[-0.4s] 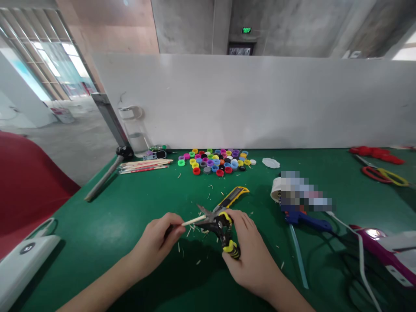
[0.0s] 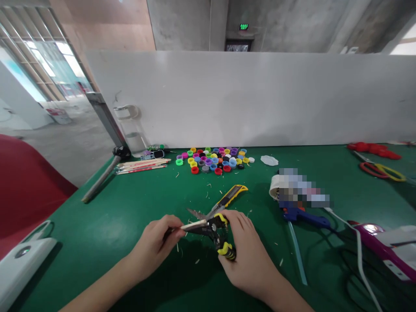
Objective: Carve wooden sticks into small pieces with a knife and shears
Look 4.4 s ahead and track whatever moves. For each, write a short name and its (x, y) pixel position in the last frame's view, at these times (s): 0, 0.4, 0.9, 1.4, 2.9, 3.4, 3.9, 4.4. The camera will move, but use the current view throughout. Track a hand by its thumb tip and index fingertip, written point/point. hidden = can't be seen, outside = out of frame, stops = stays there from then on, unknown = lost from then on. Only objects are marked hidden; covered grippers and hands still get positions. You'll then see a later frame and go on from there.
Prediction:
black and yellow shears: (217, 231) (218, 232) (219, 233) (222, 233) (220, 229) (222, 231) (240, 215) hidden
thin wooden stick: (192, 225) (191, 226) (191, 229) (186, 225) (186, 228) (193, 229) (183, 208) (207, 235)
left hand: (178, 229)/(181, 231) (178, 229)/(180, 232) (179, 229)/(181, 232) (175, 225)/(178, 227) (180, 228)/(182, 232) (184, 232)/(183, 238) (176, 221)/(178, 228) (192, 239)/(194, 243)
right hand: (226, 249)/(219, 215) (226, 249)/(220, 216) (230, 250)/(221, 219) (229, 249)/(223, 236) (226, 244)/(223, 212) (232, 248)/(223, 226) (238, 241)/(230, 214) unknown

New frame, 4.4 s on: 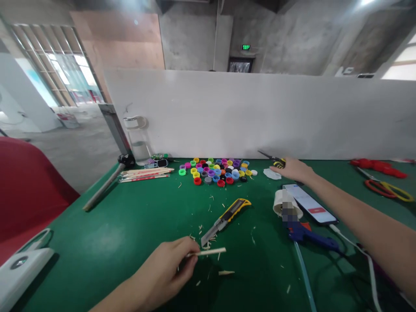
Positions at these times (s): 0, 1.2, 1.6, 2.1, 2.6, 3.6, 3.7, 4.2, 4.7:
thin wooden stick: (209, 252) (187, 218) (203, 225) (212, 214) (210, 214) (210, 216) (211, 217) (210, 217) (214, 220)
yellow utility knife: (227, 218) (230, 231) (222, 231) (221, 225) (216, 219) (215, 224) (215, 225) stops
left hand: (194, 256)/(196, 261) (178, 214)/(185, 218) (209, 206)/(211, 201) (217, 198)/(222, 197) (218, 197)/(214, 197) (218, 200)/(217, 202) (218, 200)/(217, 202) (216, 201)/(214, 202) (225, 205)/(222, 206)

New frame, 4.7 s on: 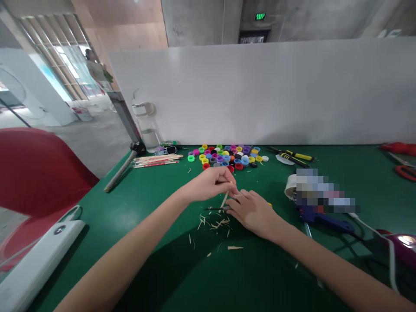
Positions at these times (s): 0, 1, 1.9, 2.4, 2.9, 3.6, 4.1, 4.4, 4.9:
thin wooden stick: (225, 199) hidden (220, 197) (219, 196) (219, 193) (221, 194) (223, 198) stops
yellow utility knife: (226, 208) (269, 206) (230, 204) (228, 205) (229, 204) (228, 208) (225, 209) (228, 202) (225, 208)
left hand: (236, 185)/(233, 186) (251, 194)/(250, 198) (222, 182)/(221, 184) (223, 181)/(227, 185) (221, 180)/(226, 184) (224, 180)/(227, 185) (229, 183)/(229, 189) (229, 180)/(224, 185) (232, 182)/(226, 188)

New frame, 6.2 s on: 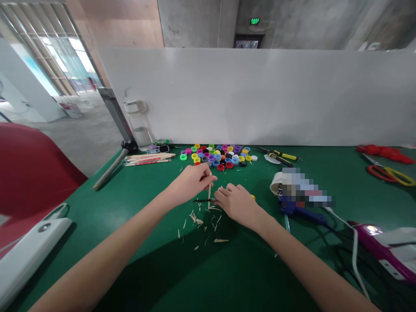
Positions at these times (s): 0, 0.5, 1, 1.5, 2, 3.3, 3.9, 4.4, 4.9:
thin wooden stick: (209, 192) (210, 197) (210, 198) (205, 193) (204, 191) (204, 193) (207, 196) (199, 183) (203, 189)
left hand: (215, 177)/(209, 182) (219, 182)/(211, 186) (218, 183)/(211, 189) (208, 174)/(200, 180) (208, 174)/(200, 180) (212, 179)/(204, 183) (215, 181)/(207, 187) (200, 167)/(192, 170) (208, 173)/(198, 177)
right hand: (216, 201)/(218, 199) (216, 203)/(220, 202) (218, 205)/(219, 205) (218, 205)/(217, 206) (218, 204)/(219, 203) (220, 202)/(215, 200) (215, 203)/(214, 204) (218, 207)/(213, 207) (217, 199)/(213, 196)

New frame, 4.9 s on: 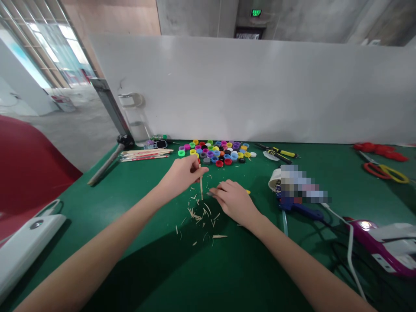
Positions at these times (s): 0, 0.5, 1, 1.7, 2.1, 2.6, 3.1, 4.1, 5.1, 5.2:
left hand: (206, 168)/(196, 173) (209, 171)/(201, 176) (210, 173)/(201, 176) (209, 173)/(198, 176) (211, 173)/(199, 177) (211, 174)/(200, 177) (212, 174)/(201, 178) (211, 173)/(201, 177) (212, 170)/(202, 175) (211, 169)/(201, 173)

